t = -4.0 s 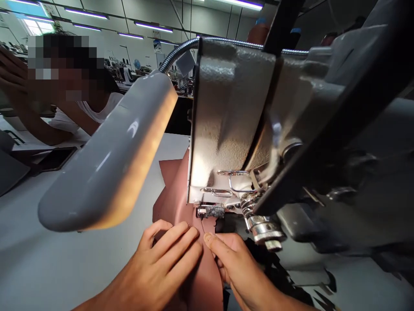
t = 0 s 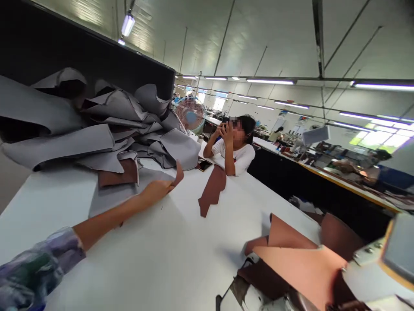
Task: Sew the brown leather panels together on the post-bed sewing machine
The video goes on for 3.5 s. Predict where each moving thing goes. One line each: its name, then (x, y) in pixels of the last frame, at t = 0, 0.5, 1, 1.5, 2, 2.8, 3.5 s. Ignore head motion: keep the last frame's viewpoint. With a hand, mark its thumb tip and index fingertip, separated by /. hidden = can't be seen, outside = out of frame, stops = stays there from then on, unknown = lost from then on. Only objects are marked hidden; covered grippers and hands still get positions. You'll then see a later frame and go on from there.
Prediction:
brown leather panel: (126, 200) (153, 237) (186, 282) outside outside outside outside
right hand: (242, 252)/(238, 236) outside/(236, 297) outside outside outside outside outside

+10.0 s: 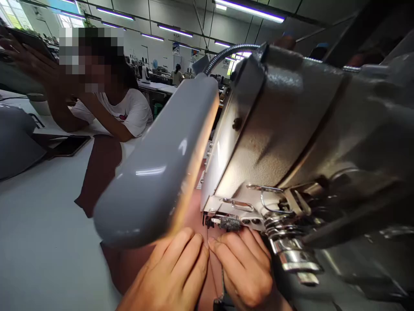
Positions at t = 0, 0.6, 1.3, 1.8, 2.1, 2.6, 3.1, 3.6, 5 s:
brown leather panel: (184, 232) (197, 216) (177, 204) (163, 196) (144, 200) (140, 199) (140, 197) (160, 192) (138, 201)
small black reinforcement patch: hidden hidden outside outside outside (204, 240) (209, 236) hidden hidden
left hand: (202, 288)/(209, 255) (188, 253)/(211, 243) unknown
right hand: (225, 248)/(211, 248) (220, 249)/(211, 255) (237, 302)/(227, 301) unknown

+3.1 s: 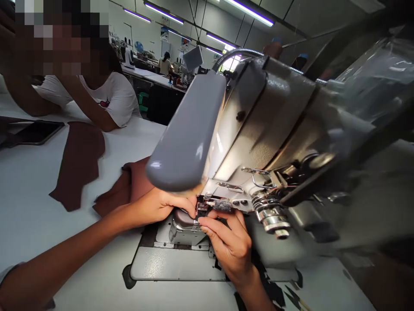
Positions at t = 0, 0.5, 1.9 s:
brown leather panel: (135, 186) (155, 180) (132, 189)
right hand: (210, 223)/(201, 219) (237, 236)/(230, 233) (232, 237)/(229, 240)

